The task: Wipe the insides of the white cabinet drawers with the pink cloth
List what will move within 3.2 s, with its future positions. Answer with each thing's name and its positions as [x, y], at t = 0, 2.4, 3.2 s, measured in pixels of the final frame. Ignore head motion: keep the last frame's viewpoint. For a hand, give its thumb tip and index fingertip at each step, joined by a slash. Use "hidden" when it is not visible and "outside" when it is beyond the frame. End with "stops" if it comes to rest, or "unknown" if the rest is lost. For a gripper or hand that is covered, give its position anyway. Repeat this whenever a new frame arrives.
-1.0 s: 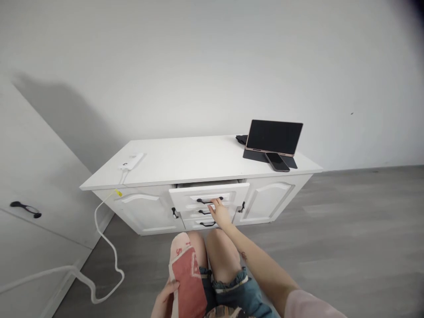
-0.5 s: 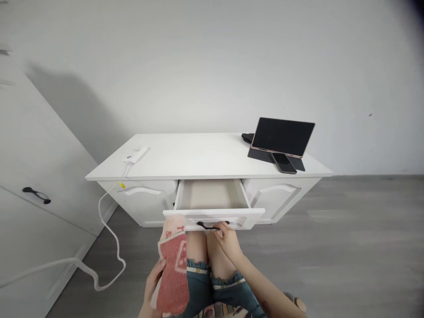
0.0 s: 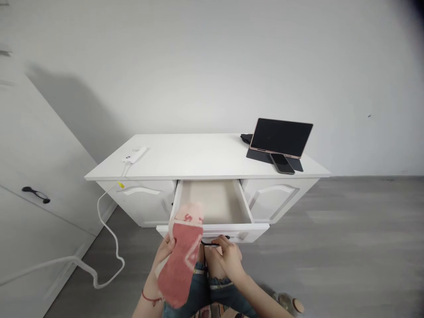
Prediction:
pink patterned cloth: [181, 256] [205, 192] [217, 218]
left hand: [178, 233]/[184, 224] [200, 199]/[203, 190] [208, 224]/[221, 217]

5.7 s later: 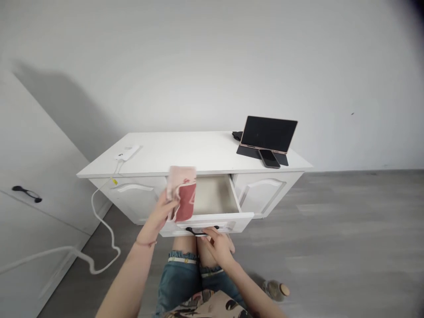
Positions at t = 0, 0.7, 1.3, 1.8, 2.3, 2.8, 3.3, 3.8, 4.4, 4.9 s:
pink patterned cloth: [182, 193] [142, 244] [176, 209] [221, 210] [221, 213] [213, 217] [184, 214] [163, 212] [208, 207] [199, 231]
white drawer with black handle: [204, 222] [199, 223] [201, 208] stops
left hand: [180, 201]/[181, 190] [156, 244]/[141, 237] [183, 215]/[169, 206] [223, 218]/[230, 207] [227, 225]/[230, 220] [208, 230]/[214, 229] [183, 226]/[189, 225] [165, 219]/[173, 211] [208, 217]/[216, 205] [196, 239]/[197, 224]
right hand: [205, 237]/[201, 232] [239, 220]/[240, 209] [245, 198]/[240, 193] [246, 195]/[239, 197] [245, 196]/[239, 197] [246, 196]/[239, 197] [245, 196]/[239, 197] [245, 196]/[240, 198] [245, 196]/[239, 198] [237, 215]/[240, 212]

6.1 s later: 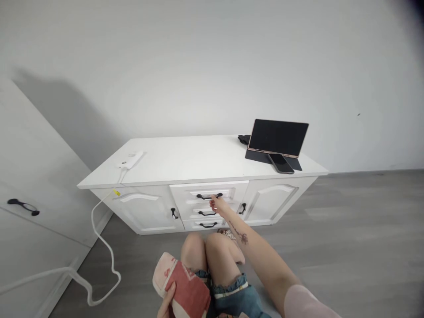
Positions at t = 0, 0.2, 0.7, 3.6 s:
pink patterned cloth: [182, 285] [179, 288] [176, 307] [185, 278]
white drawer with black handle: [206, 211] [206, 211] [206, 211] [214, 245]
left hand: [179, 286]/[181, 271] [177, 285]/[177, 269] [175, 305]/[171, 286] [178, 276]/[181, 261]
right hand: [211, 195]/[212, 199] [211, 193]/[212, 197] [229, 259]/[230, 270] [219, 257]/[218, 261]

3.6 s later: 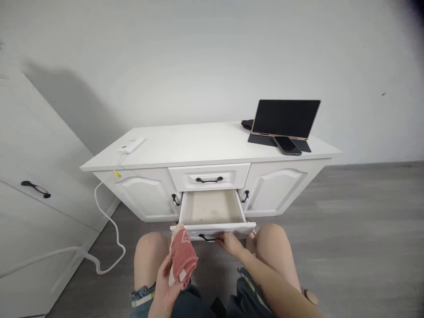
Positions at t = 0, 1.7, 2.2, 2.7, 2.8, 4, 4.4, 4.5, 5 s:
pink patterned cloth: [182, 256] hidden hidden [216, 207] [222, 211] hidden hidden hidden [209, 206]
right hand: [218, 240]/[217, 244] [221, 248]/[219, 248] [221, 249]/[216, 246] [221, 246]/[218, 247] [220, 246]/[219, 246] [219, 252]/[218, 250] [221, 255]/[219, 251] [221, 255]/[219, 250] [220, 247]/[219, 248]

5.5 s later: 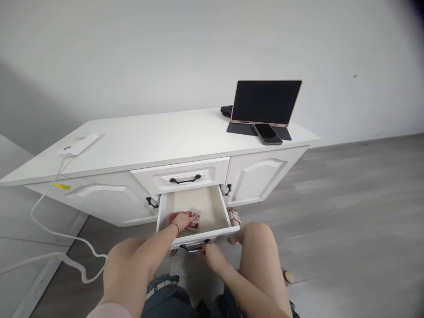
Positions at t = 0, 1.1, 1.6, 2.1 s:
pink patterned cloth: [185, 220] [161, 300] [174, 261] [184, 233]
white drawer with black handle: [195, 236] [193, 234] [191, 228] [191, 227]
left hand: [189, 221]/[195, 217] [156, 298]/[161, 283] unknown
right hand: [202, 252]/[200, 249] [227, 231]/[227, 222] [224, 223]/[227, 217] [228, 217]/[230, 215]

